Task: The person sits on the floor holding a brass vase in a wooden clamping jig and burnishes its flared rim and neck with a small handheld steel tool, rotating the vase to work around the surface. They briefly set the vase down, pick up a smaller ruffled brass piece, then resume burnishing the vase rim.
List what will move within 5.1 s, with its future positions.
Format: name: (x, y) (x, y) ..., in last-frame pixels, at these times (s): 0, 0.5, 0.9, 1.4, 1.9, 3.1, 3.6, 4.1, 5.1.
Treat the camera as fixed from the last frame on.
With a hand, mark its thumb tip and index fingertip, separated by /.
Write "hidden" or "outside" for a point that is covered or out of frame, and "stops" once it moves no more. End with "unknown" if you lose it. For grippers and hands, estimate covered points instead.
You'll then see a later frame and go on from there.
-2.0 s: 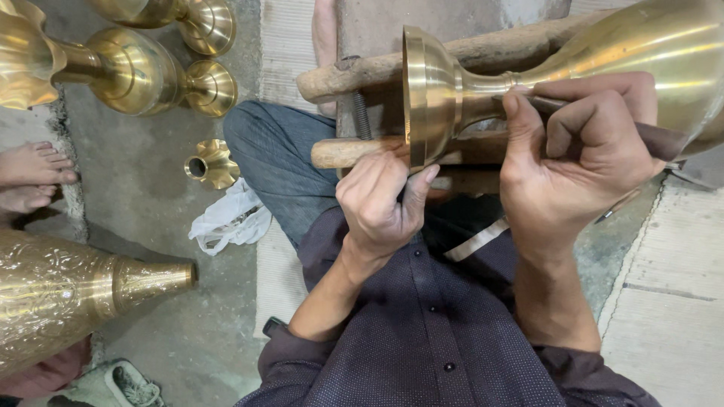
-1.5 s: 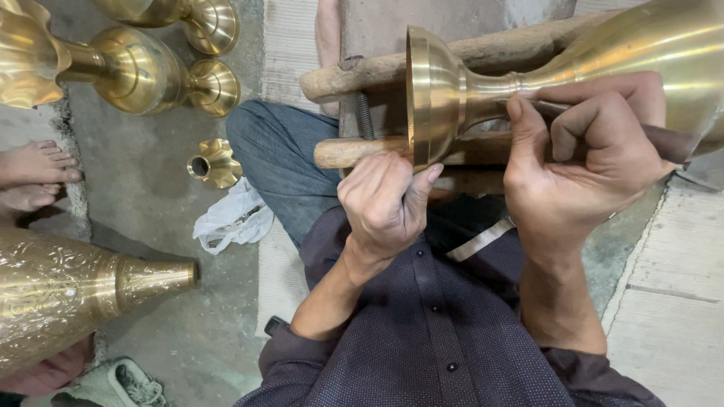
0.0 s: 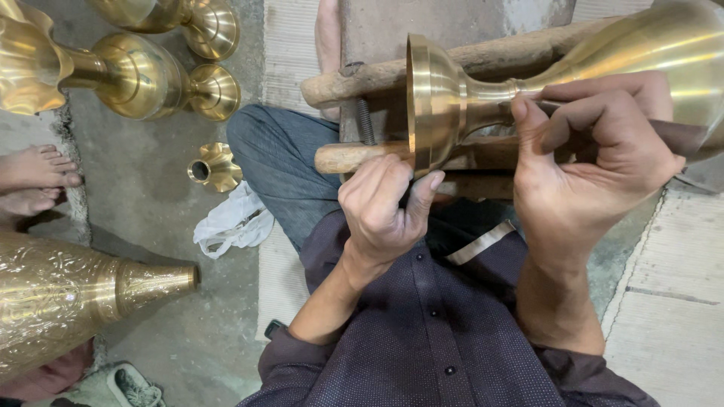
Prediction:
left hand: (446, 169)/(412, 183) (442, 168)/(410, 188) (439, 158)/(414, 180) (445, 167)/(414, 180) (443, 150)/(417, 174) (440, 150)/(421, 166) (451, 163)/(415, 180) (450, 154)/(422, 181) (458, 163)/(427, 181)
right hand: (513, 103)/(541, 141) (507, 114)/(542, 154) (511, 112)/(545, 169) (512, 106)/(550, 164) (512, 114)/(551, 179) (515, 109)/(552, 161) (521, 113)/(552, 147) (521, 116)/(556, 164) (527, 112)/(563, 162)

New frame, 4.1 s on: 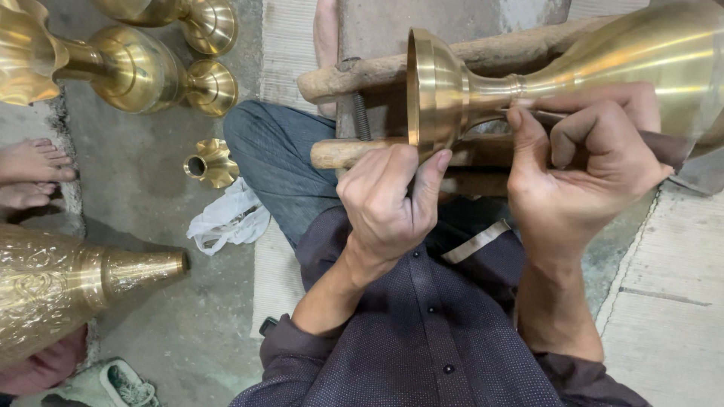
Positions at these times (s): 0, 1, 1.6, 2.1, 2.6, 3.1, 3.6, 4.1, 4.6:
large smooth brass vase: (581, 68) (585, 66) (584, 67) (588, 66) (586, 68) (589, 68) (587, 68) (592, 76) (590, 88)
steel hand tool with dark handle: (590, 129) (600, 125) (599, 126) (599, 123) (598, 126) (600, 128) (597, 128) (596, 137) (685, 187)
left hand: (446, 150)/(417, 177) (453, 159)/(423, 178) (453, 148)/(429, 155) (453, 145)/(431, 148) (456, 156)/(423, 177) (459, 134)/(427, 159) (454, 160)/(414, 185) (455, 145)/(420, 166) (452, 160)/(415, 164)
right hand: (517, 113)/(551, 161) (522, 109)/(557, 160) (523, 114)/(556, 164) (519, 109)/(553, 154) (522, 115)/(554, 161) (518, 107)/(556, 160) (519, 110)/(555, 163) (526, 116)/(553, 157) (643, 163)/(659, 219)

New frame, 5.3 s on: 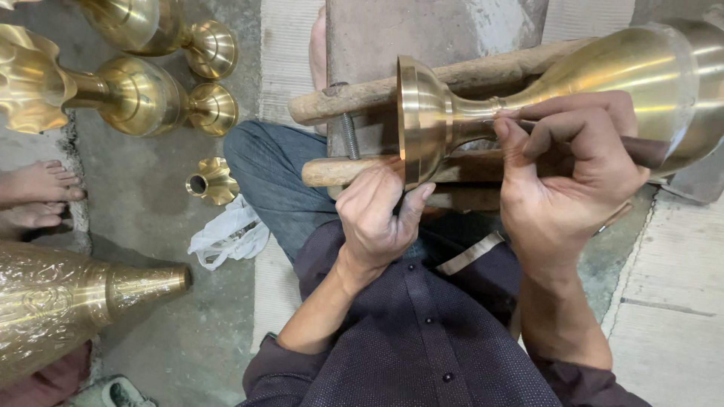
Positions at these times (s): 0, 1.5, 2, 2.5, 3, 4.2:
steel hand tool with dark handle: (579, 136) (573, 154) (573, 148) (576, 152) (579, 152) (580, 144)
left hand: (437, 181)/(414, 173) (437, 164)/(410, 191) (444, 179)/(411, 161) (445, 176)/(409, 200) (446, 160)/(418, 176) (448, 161)/(420, 179)
right hand: (499, 122)/(525, 153) (503, 128)/(529, 174) (501, 125)/(530, 173) (505, 128)/(536, 179) (507, 131)/(537, 181) (508, 124)/(539, 173)

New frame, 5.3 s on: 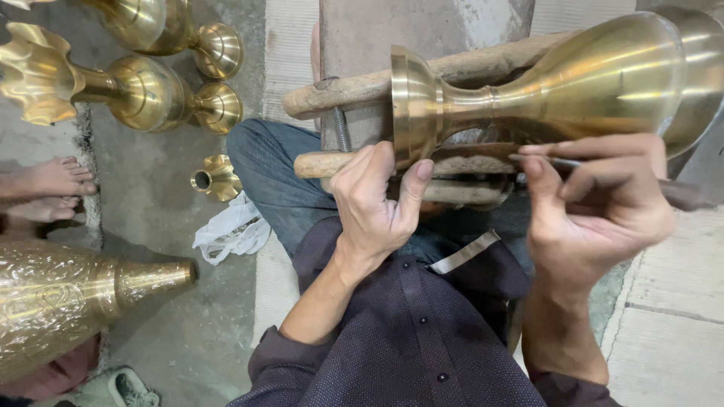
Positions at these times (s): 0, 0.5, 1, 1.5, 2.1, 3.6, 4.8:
large smooth brass vase: (563, 94) (560, 70) (553, 77) (554, 84) stops
steel hand tool with dark handle: (605, 176) (559, 118) (555, 128) (557, 135) (559, 136) (566, 137) (567, 138)
left hand: (430, 158)/(398, 171) (422, 158)/(409, 151) (420, 162)/(409, 156) (422, 166)/(406, 167) (425, 162)/(405, 165) (440, 155)/(410, 182) (437, 144)/(410, 175)
right hand: (529, 143)/(560, 187) (485, 103)/(504, 134) (481, 105)/(508, 137) (485, 115)/(513, 159) (485, 111)/(516, 156) (497, 116)/(530, 167) (496, 121)/(530, 172)

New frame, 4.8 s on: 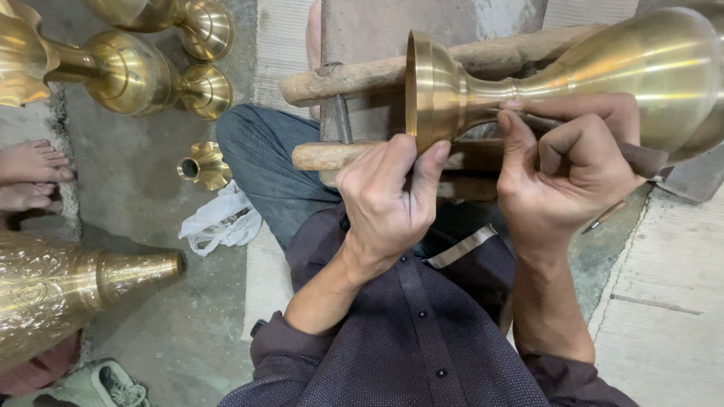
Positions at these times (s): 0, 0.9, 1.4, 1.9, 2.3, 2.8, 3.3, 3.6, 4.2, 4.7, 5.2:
left hand: (445, 138)/(416, 169) (441, 159)/(411, 182) (446, 128)/(417, 163) (446, 162)/(411, 177) (446, 145)/(415, 174) (452, 132)/(419, 161) (445, 166)/(410, 179) (452, 157)/(419, 174) (461, 153)/(417, 170) (450, 158)/(417, 179) (459, 136)/(417, 168)

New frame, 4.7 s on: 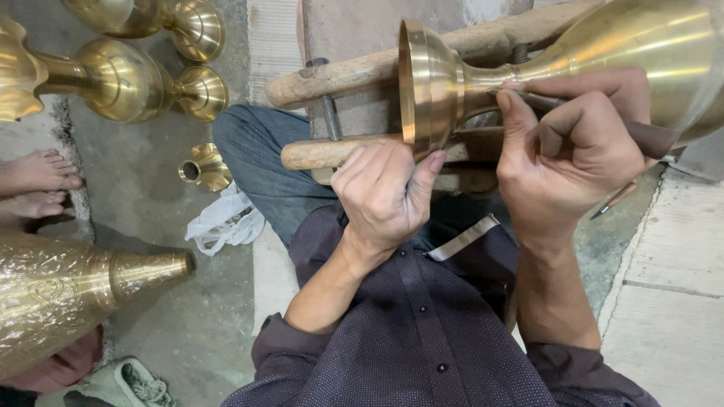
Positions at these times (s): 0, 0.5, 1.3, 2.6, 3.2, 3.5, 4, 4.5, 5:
large smooth brass vase: (572, 59) (578, 62) (572, 60) (577, 61) (589, 57) (587, 53) (589, 53) (595, 56) (591, 62)
steel hand tool with dark handle: (579, 114) (584, 124) (585, 119) (591, 122) (591, 116) (589, 112) (591, 115) (596, 116) (592, 121)
left hand: (441, 149)/(409, 173) (447, 127)/(406, 162) (443, 153)/(408, 177) (451, 154)/(412, 177) (451, 138)/(426, 160) (452, 155)/(418, 170) (452, 149)/(422, 170) (458, 131)/(429, 159) (461, 131)/(425, 164)
right hand: (507, 98)/(542, 151) (509, 99)/(542, 149) (504, 103)/(531, 144) (507, 101)/(534, 150) (510, 96)/(540, 132) (509, 89)/(539, 138) (513, 93)/(544, 141) (514, 98)/(548, 136) (514, 100)/(548, 144)

